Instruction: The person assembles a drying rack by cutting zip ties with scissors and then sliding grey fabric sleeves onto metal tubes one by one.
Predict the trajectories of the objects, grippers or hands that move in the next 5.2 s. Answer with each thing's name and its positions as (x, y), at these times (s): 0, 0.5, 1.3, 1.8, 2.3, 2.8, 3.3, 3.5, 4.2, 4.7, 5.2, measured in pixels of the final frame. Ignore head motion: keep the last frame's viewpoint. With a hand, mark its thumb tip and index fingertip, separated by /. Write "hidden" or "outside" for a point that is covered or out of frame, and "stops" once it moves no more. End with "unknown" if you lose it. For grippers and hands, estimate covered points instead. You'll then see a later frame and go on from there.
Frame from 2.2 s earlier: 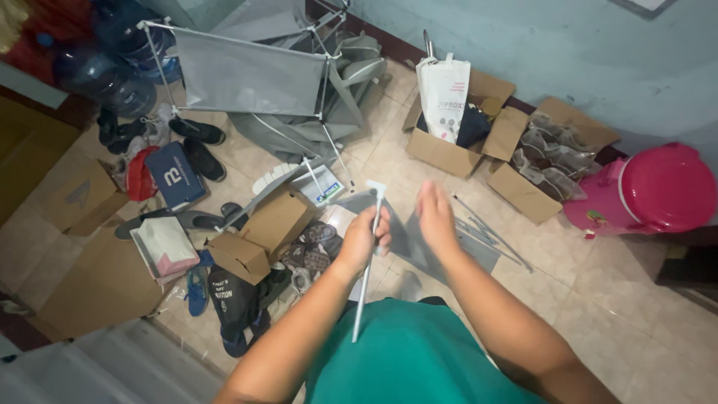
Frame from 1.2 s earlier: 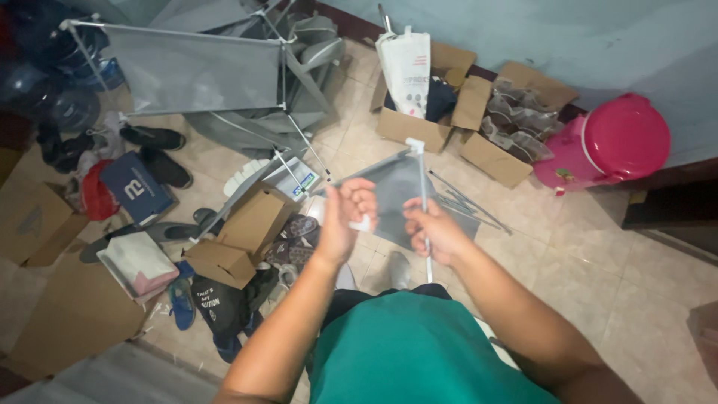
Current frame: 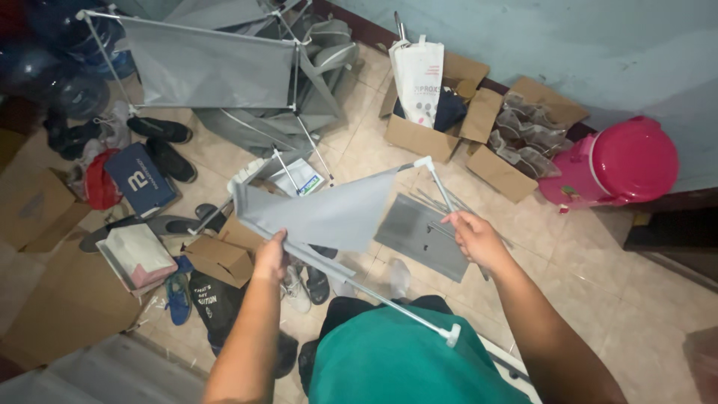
grey fabric shelf sleeve: (320, 219) (304, 212) (332, 190) (289, 232) (359, 244) (374, 237) (385, 244) (394, 235) (399, 231) (384, 239) (367, 241)
short metal tube: (458, 222) (438, 196) (436, 250) (398, 271) (461, 272) (476, 263) (483, 257) (486, 251) (476, 230) (477, 236) (454, 229)
long metal tube with white connector: (348, 281) (367, 282) (381, 254) (552, 229) (503, 236) (514, 212) (498, 202) (496, 197) (443, 233) stops
long metal tube with white connector: (348, 185) (350, 168) (328, 201) (318, 217) (387, 231) (395, 212) (399, 213) (406, 205) (408, 204) (396, 207) (388, 204)
left hand: (283, 226)/(283, 222) (301, 240)/(304, 238) (285, 210)/(288, 206) (242, 223)/(255, 214) (320, 237)/(322, 245) (334, 245)/(339, 251) (349, 251)/(355, 257) (354, 242)/(363, 246) (357, 245)/(364, 252) (342, 245)/(355, 245) (332, 267)/(348, 267)
right hand: (453, 215)/(443, 223) (438, 195)/(434, 206) (435, 283)/(440, 283) (554, 236)/(552, 229) (532, 289)/(528, 280) (538, 235)/(534, 226) (524, 217)/(518, 210) (521, 214)/(515, 205) (488, 233)/(485, 231) (441, 235)/(441, 238) (455, 199)/(450, 203)

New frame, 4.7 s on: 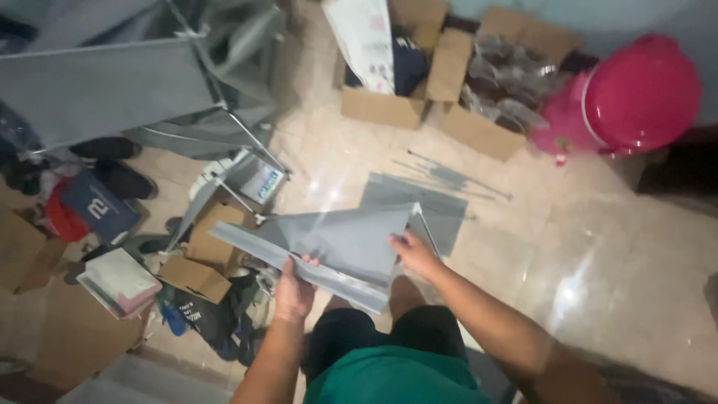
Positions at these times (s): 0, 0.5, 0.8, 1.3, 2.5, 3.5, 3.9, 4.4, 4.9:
grey fabric shelf sleeve: (331, 247) (310, 254) (336, 267) (292, 303) (301, 300) (260, 287) (328, 274) (325, 243) (331, 242)
short metal tube: (430, 236) (412, 224) (412, 233) (383, 235) (373, 237) (481, 240) (458, 241) (461, 229) (427, 183)
long metal tube with white connector: (342, 211) (328, 214) (321, 225) (263, 272) (280, 268) (224, 270) (320, 277) (347, 266) (357, 267)
left hand: (286, 258)/(303, 255) (278, 282)/(297, 278) (273, 294)/(258, 280) (279, 264)/(292, 250) (318, 261)/(309, 268) (204, 237)/(210, 245) (311, 266)/(313, 271) (367, 263)/(362, 266) (372, 267)/(368, 267)
right hand: (391, 239)/(393, 240) (397, 204)/(394, 207) (385, 207)/(375, 209) (352, 282)/(352, 298) (362, 287)/(382, 301) (478, 286)/(487, 287) (468, 276)/(472, 268) (479, 240)/(480, 231) (454, 259)/(453, 260)

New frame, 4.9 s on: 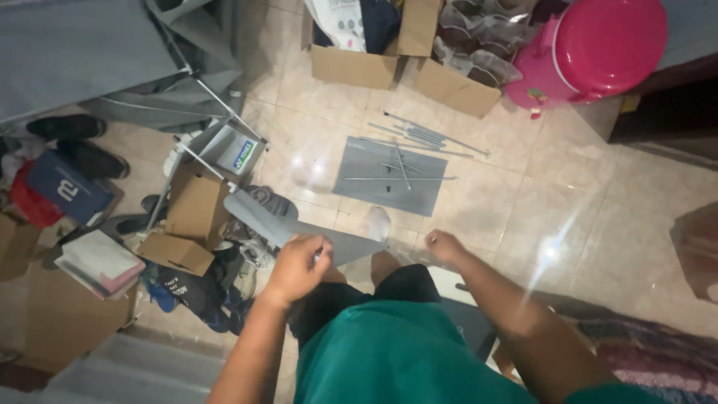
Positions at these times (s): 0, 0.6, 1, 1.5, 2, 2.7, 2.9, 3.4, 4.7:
grey fabric shelf sleeve: (286, 230) (276, 219) (257, 237) (317, 214) (335, 194) (388, 190) (399, 154) (292, 164) (282, 274)
long metal tube with white connector: (314, 252) (273, 231) (277, 220) (344, 213) (369, 193) (444, 171) (447, 156) (310, 174) (269, 194)
small rack section with grey fabric and tubes: (185, 163) (185, 163) (185, 163) (185, 163) (188, 171) (168, 163) (168, 162) (144, 223) (144, 223)
left hand: (329, 251)/(326, 252) (343, 261)/(341, 256) (347, 280)/(344, 260) (241, 197)/(238, 197) (251, 176)/(258, 180) (182, 175)/(191, 184) (201, 177)/(210, 186) (208, 187)/(175, 155) (264, 220)/(251, 208)
right hand: (422, 237)/(422, 238) (316, 205)/(317, 198) (300, 238)/(305, 233) (373, 230)/(362, 214) (349, 192)/(355, 189) (436, 180)/(440, 177) (440, 159)/(452, 165) (332, 209)/(338, 197) (303, 204)/(296, 189)

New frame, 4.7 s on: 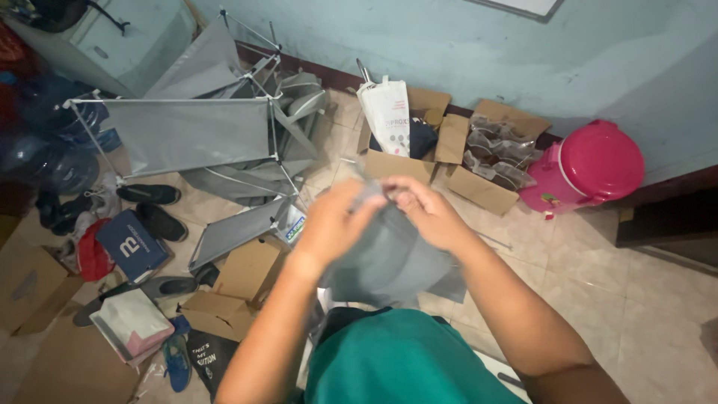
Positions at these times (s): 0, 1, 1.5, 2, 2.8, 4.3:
grey fabric shelf sleeve: (381, 258) (250, 240) (252, 201) (365, 204) (424, 262) (407, 239)
long metal tube with white connector: (376, 187) (483, 224) (524, 218) (518, 246) (560, 383) (505, 177)
left hand: (378, 202)/(365, 195) (126, 215)/(121, 210) (183, 180)/(189, 175) (360, 197)/(360, 188) (425, 270)/(438, 265) (393, 251)/(393, 255)
right hand: (401, 199)/(390, 192) (606, 204)/(582, 232) (537, 244)/(541, 242) (581, 285)/(586, 281) (473, 313)/(491, 287) (477, 205)/(473, 196)

